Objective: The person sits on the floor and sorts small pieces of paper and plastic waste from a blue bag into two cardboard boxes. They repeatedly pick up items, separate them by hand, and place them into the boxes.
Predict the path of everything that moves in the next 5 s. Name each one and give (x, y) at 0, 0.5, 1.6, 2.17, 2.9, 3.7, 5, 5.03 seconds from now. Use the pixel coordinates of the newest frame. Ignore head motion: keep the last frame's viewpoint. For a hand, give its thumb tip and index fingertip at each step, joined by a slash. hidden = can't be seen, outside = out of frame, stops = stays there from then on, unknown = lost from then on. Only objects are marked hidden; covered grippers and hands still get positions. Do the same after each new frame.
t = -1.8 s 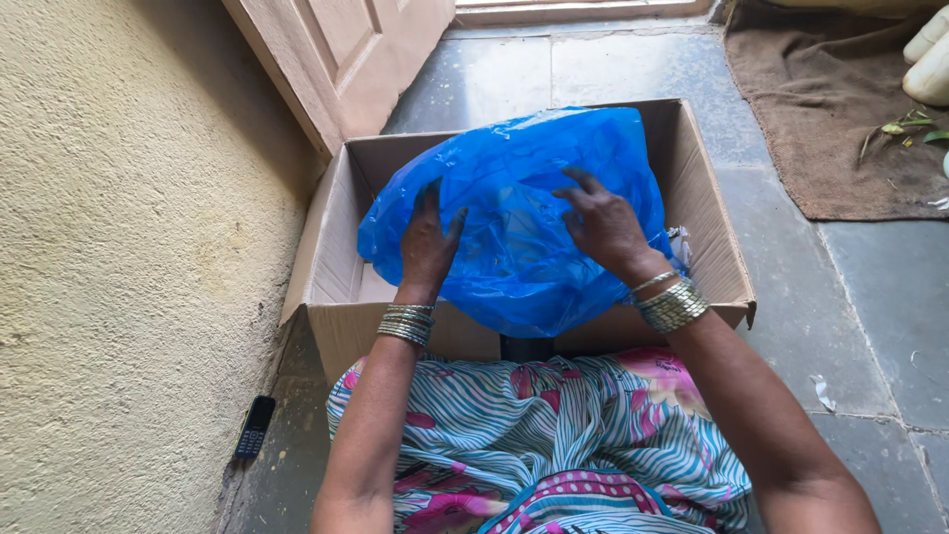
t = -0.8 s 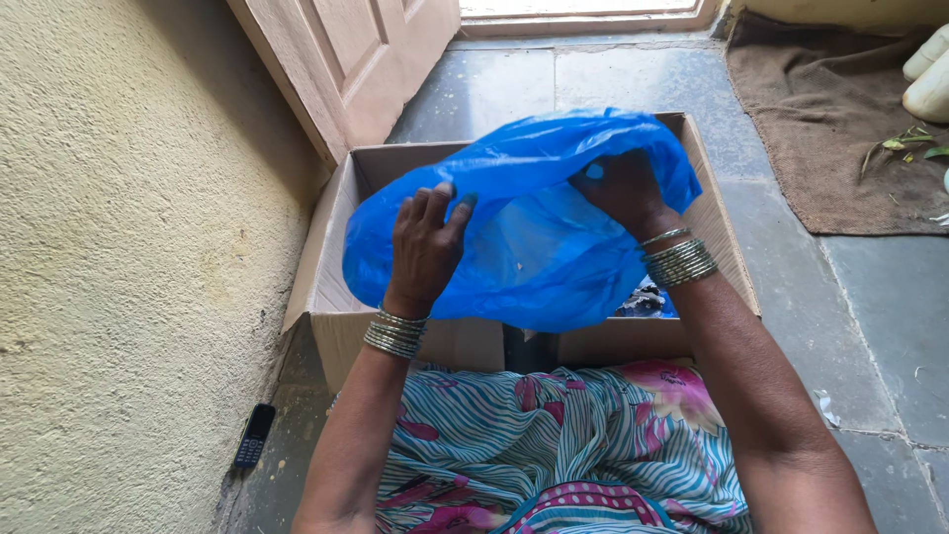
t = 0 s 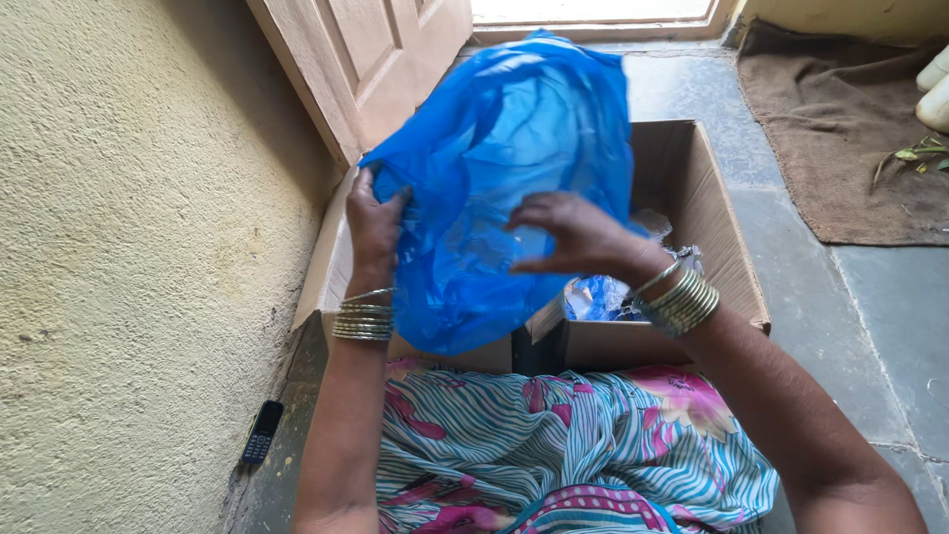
blue plastic bag: (501, 185) (477, 211) (496, 251) (477, 228) (464, 209) (469, 161) (453, 262) (454, 261)
left hand: (414, 188)/(391, 160) (359, 241)/(324, 210) (451, 348)/(456, 342) (439, 349)/(436, 321) (474, 322)/(431, 295) (439, 266)/(433, 259) (487, 290)/(472, 272) (488, 290)/(472, 272)
right hand: (524, 268)/(515, 231) (621, 238)/(620, 239) (604, 321)/(585, 317) (497, 243)/(486, 239) (566, 158)/(562, 154) (602, 122)/(598, 108) (514, 408)/(507, 391) (513, 402)/(507, 384)

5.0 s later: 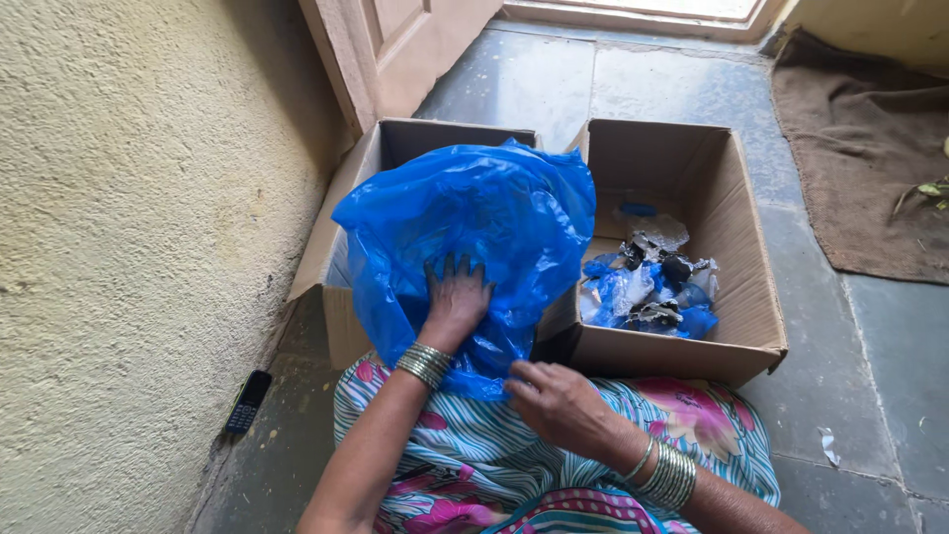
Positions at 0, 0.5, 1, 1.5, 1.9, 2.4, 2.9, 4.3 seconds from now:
blue plastic bag: (467, 252) (465, 255) (468, 243) (470, 253) (477, 185) (484, 173) (453, 184) (462, 196)
left hand: (494, 284)/(480, 265) (501, 280)/(487, 275) (475, 280)/(462, 259) (469, 276)/(446, 250) (461, 222)/(429, 195) (500, 290)/(484, 241) (447, 248)/(450, 253) (464, 274)/(463, 274)
right hand: (516, 401)/(512, 383) (483, 209)/(477, 200) (505, 172)/(499, 111) (523, 263)/(537, 247) (542, 208)/(553, 138) (551, 179)/(558, 141) (472, 201)/(467, 195) (461, 228)/(444, 215)

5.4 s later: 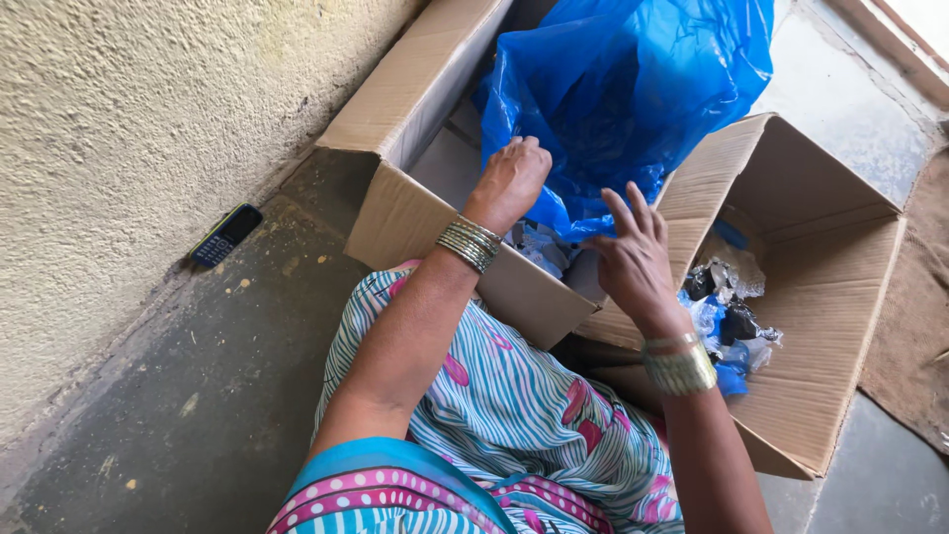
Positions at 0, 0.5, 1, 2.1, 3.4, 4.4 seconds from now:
blue plastic bag: (623, 96) (616, 96) (621, 109) (655, 87) (638, 95) (612, 81)
pile of blue, black and clear plastic scraps: (727, 319) (727, 319) (727, 319) (727, 319) (726, 334) (734, 291)
left hand: (534, 163)/(535, 170) (553, 136)/(556, 139) (530, 140)/(517, 112) (578, 183)/(579, 186) (577, 218)/(566, 210) (574, 178)/(575, 159)
right hand: (608, 256)/(589, 245) (603, 221)/(606, 230) (609, 215)/(611, 221) (602, 277)/(611, 267) (685, 385)/(667, 384) (537, 252)/(530, 241)

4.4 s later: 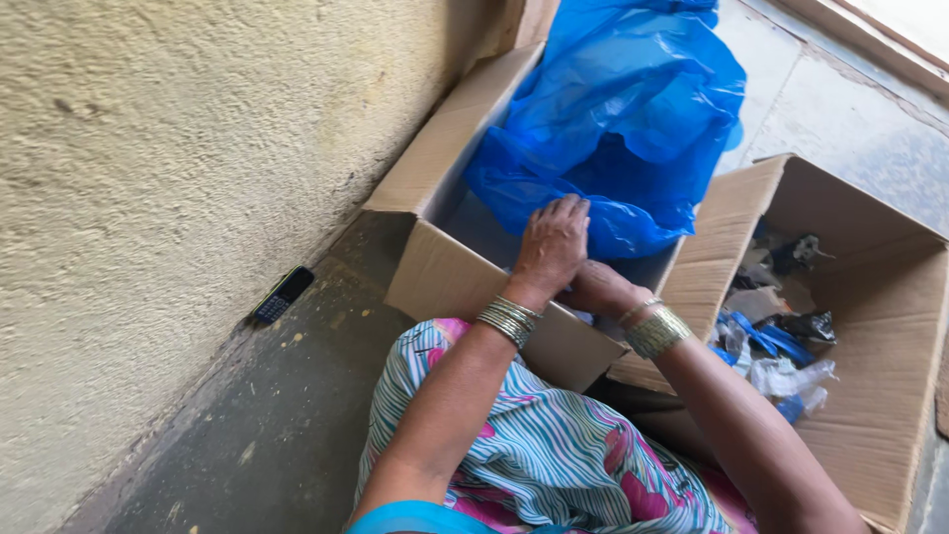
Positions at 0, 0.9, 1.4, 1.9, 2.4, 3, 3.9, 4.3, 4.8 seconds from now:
blue plastic bag: (615, 133) (584, 126) (583, 130) (587, 134) (581, 146) (591, 157) (572, 134) (562, 139) (574, 144)
large handful of white paper scraps: hidden hidden hidden hidden (585, 307) (784, 362) hidden hidden hidden
left hand: (587, 221)/(587, 203) (584, 211)/(578, 212) (586, 213)/(577, 211) (585, 213)/(579, 211) (578, 195)/(571, 206) (580, 198)/(574, 221) (578, 185)/(567, 211) (578, 190)/(569, 200) (577, 200)/(586, 172)
right hand: (557, 291)/(550, 281) (539, 243)/(537, 226) (561, 234)/(543, 231) (554, 241)/(538, 237) (571, 289)/(562, 269) (809, 382)/(813, 355) (526, 254)/(516, 236) (549, 238)/(534, 234) (567, 229)/(545, 227)

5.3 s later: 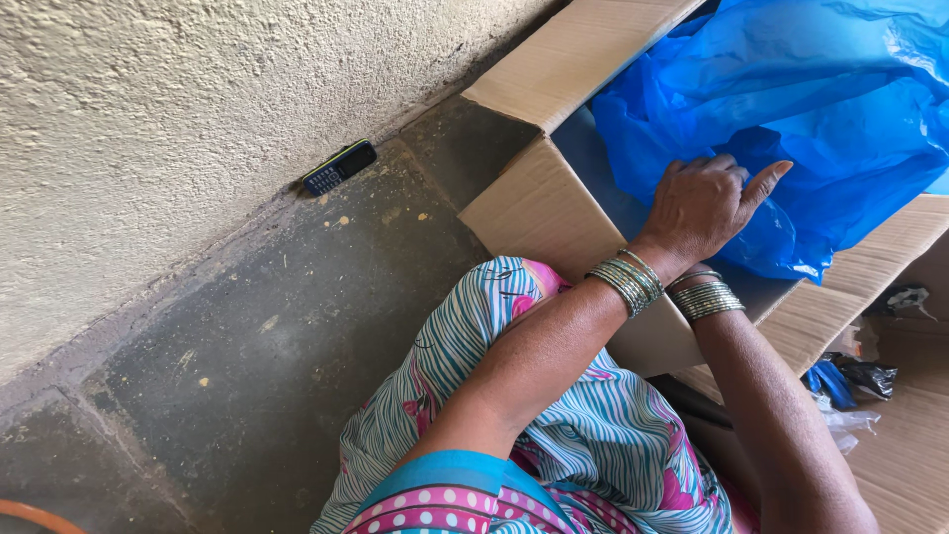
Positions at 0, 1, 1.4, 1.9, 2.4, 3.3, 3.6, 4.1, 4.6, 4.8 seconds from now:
blue plastic bag: (778, 119) (778, 118) (776, 125) (789, 153) (796, 158) (788, 197) (792, 196) (768, 195) (727, 195) (731, 184)
small handful of white paper scraps: hidden hidden (737, 293) (796, 470) stops
left hand: (750, 185)/(790, 155) (742, 185)/(792, 158) (747, 186)/(788, 162) (781, 203)/(741, 209) (793, 199)/(737, 216) (799, 214)/(737, 230) (795, 214)/(736, 230) (789, 193)/(747, 204) (742, 223)/(756, 168) (727, 240)/(757, 171)
right hand: (685, 207)/(661, 194) (646, 222)/(639, 206) (729, 299)/(739, 277) (836, 473)/(858, 481) (777, 464)/(791, 464) (595, 423)/(589, 402) (573, 374)/(584, 349) (601, 379)/(601, 363) (825, 518)/(831, 522) (805, 487)/(821, 491)

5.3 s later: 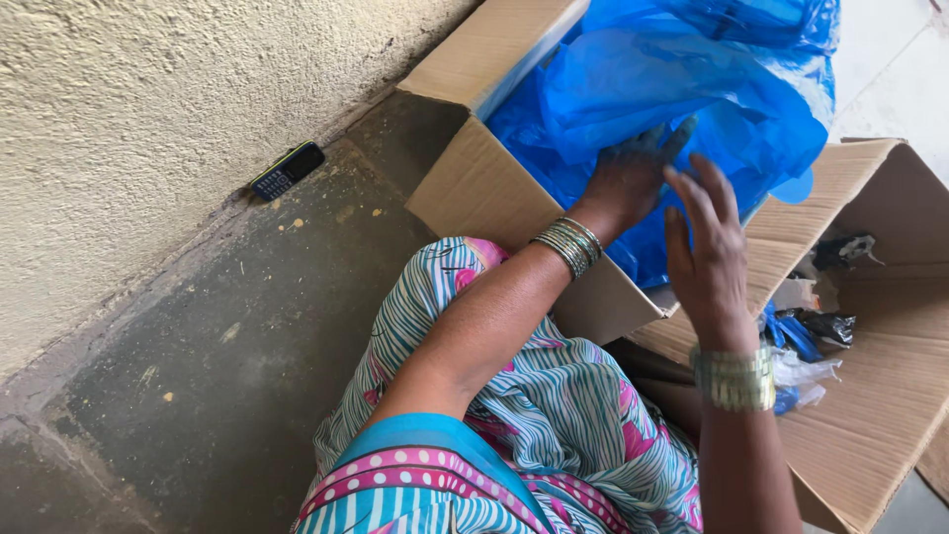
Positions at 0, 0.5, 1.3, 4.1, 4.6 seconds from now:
blue plastic bag: (675, 111) (695, 104) (717, 112) (703, 103) (698, 107)
left hand: (664, 172)/(682, 123) (698, 146)/(709, 94) (686, 114)/(753, 68) (714, 108)/(779, 34) (628, 173)/(618, 139)
right hand: (678, 211)/(677, 177) (789, 86)/(829, 66) (820, 63)/(844, 47) (780, 142)/(787, 134) (777, 145)/(786, 145)

